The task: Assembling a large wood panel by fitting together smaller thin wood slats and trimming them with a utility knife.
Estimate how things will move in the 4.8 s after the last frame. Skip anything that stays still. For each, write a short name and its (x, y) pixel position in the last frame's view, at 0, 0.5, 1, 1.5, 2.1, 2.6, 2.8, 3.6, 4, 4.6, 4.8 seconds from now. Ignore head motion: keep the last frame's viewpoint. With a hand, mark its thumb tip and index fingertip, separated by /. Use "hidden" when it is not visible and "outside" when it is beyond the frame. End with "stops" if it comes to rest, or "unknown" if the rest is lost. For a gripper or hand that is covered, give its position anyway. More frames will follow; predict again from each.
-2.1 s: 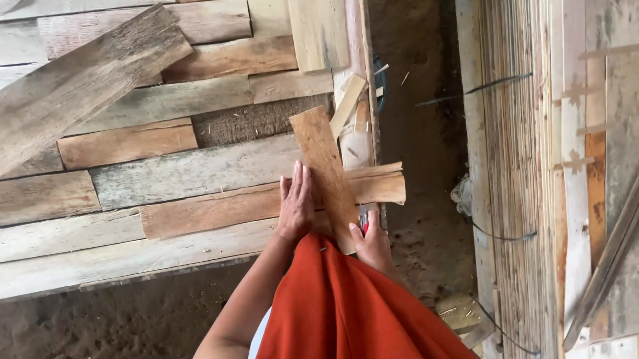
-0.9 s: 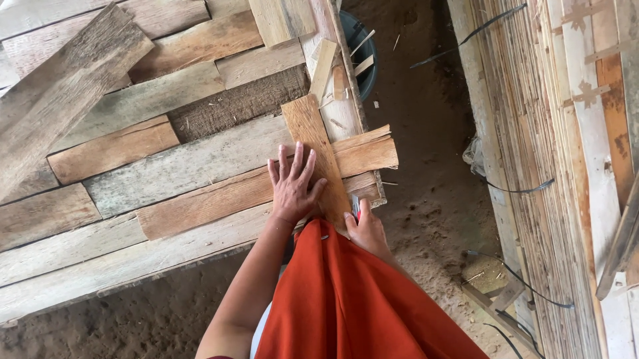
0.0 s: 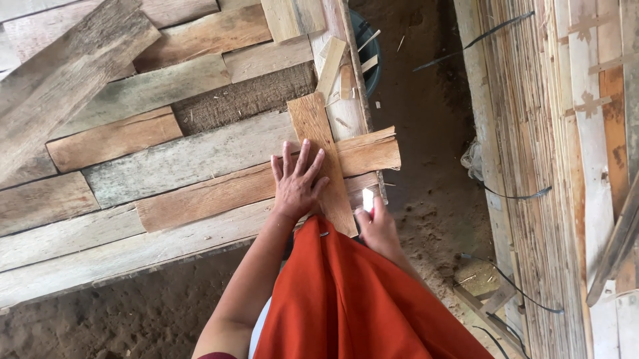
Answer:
red utility knife: (369, 204) (343, 159) (338, 157) (342, 171) (349, 181) (338, 157) (338, 162) (349, 192) (337, 155) (339, 172) (342, 179)
right hand: (357, 213)/(365, 216) (339, 167)/(345, 164) (335, 165)/(341, 157) (337, 181)/(344, 176) (347, 190)/(352, 188) (336, 164)/(342, 161) (336, 173)/(341, 170) (347, 200)/(354, 197) (338, 165)/(343, 160) (338, 180)/(342, 178) (342, 189)/(347, 183)

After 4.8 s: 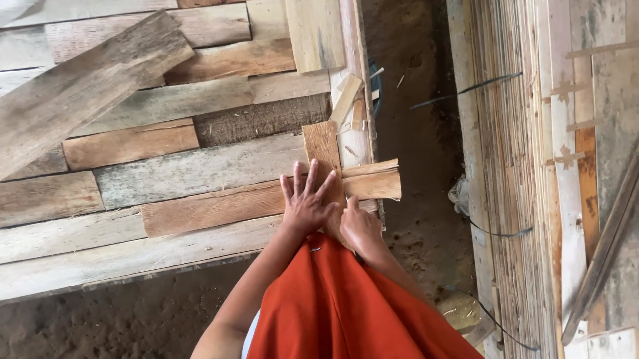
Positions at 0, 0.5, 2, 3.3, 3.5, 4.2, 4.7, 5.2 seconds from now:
red utility knife: (347, 201) (349, 202) (350, 210) (416, 194) (426, 187) (349, 185) (348, 200) (352, 210)
wide tan wood offcut: (372, 185) (372, 185) (372, 185) (376, 202) (376, 213) stops
right hand: (347, 211)/(351, 205) (348, 212)/(353, 205) (349, 219)/(353, 219) (405, 185)/(407, 181) (417, 177)/(420, 182) (346, 192)/(352, 191) (348, 213)/(352, 209) (350, 220)/(356, 216)

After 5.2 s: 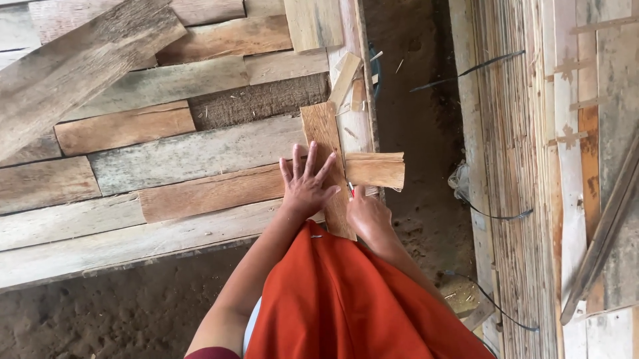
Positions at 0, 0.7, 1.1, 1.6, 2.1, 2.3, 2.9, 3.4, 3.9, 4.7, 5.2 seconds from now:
red utility knife: (352, 191) (351, 192) (351, 192) (351, 193) (373, 191) (357, 185) (364, 160) (361, 148) (401, 92) (351, 164) (351, 175)
wide tan wood offcut: (375, 173) (375, 173) (375, 173) (375, 173) (377, 200) (367, 198) (367, 198) (361, 189) (386, 93) hidden hidden
left hand: (340, 190)/(335, 155) (340, 190)/(335, 155) (339, 190)/(335, 154) (340, 189)/(335, 155) (339, 191)/(334, 155) (337, 192)/(333, 155) (338, 192)/(324, 151) (337, 191)/(322, 149) (331, 177)/(314, 147) (319, 168)/(308, 145) (319, 167)/(306, 144)
right hand: (351, 201)/(356, 198) (350, 202)/(355, 200) (353, 201)/(356, 201) (354, 205)/(358, 201) (365, 205)/(376, 195) (354, 197)/(364, 179) (361, 176)/(369, 165) (366, 168)/(368, 158) (389, 102)/(402, 92) (336, 169)/(341, 160) (335, 169)/(344, 164)

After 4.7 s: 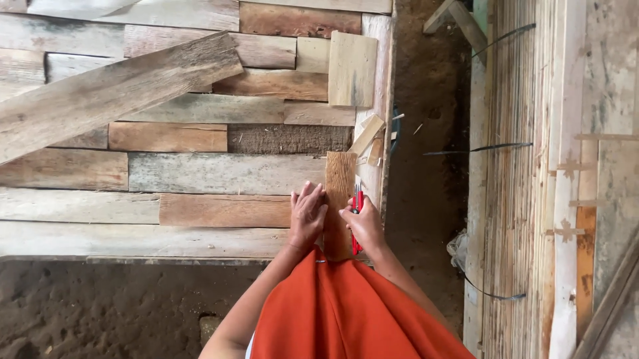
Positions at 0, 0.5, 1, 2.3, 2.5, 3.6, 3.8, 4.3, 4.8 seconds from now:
orange-brown wood slat: (339, 204) (337, 203) (259, 157) (260, 171) stops
red utility knife: (357, 211) (357, 221) (321, 200) hidden hidden hidden hidden hidden hidden
pale wood scrap strips: (366, 136) (366, 136) (366, 136) (369, 133) (368, 132) (375, 114) (370, 120) (368, 121) hidden
left hand: (327, 208)/(322, 185) (328, 207)/(321, 184) (246, 152)/(241, 135) (354, 167)/(351, 162) (354, 167)/(352, 160) (361, 139)/(361, 117) (363, 141)/(361, 119) (359, 143)/(358, 120) (345, 117)/(340, 105)
right hand: (342, 213)/(349, 205) (342, 213)/(351, 210) (314, 212)/(324, 193) (366, 162)/(375, 156) (372, 161)/(377, 153) (380, 132)/(382, 119) (368, 143)/(374, 115) (373, 136)/(374, 131) (358, 114)/(368, 96)

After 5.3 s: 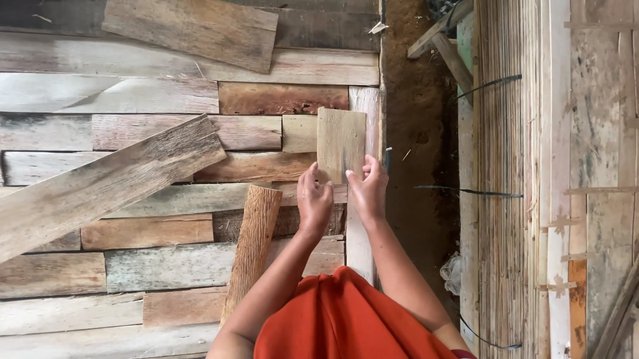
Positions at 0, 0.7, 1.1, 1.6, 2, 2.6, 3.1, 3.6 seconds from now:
orange-brown wood slat: (252, 253) (252, 253) (252, 253) (252, 253) (256, 233) (258, 238) (216, 270) (172, 298)
pale rectangular wood piece: (340, 146) (332, 148) (311, 87) (237, 22) stops
left hand: (331, 186)/(318, 165) (327, 189)/(315, 174) (305, 131)/(305, 118) (283, 80)/(274, 66) (266, 211)/(261, 204) (254, 246)/(246, 229) (194, 264)/(184, 258) (65, 254)/(70, 246)
right hand: (347, 174)/(365, 158) (351, 173)/(357, 164) (331, 110)/(337, 103) (286, 70)/(285, 60) (293, 203)/(289, 197) (297, 264)/(294, 256) (228, 270)/(223, 243) (149, 252)/(147, 247)

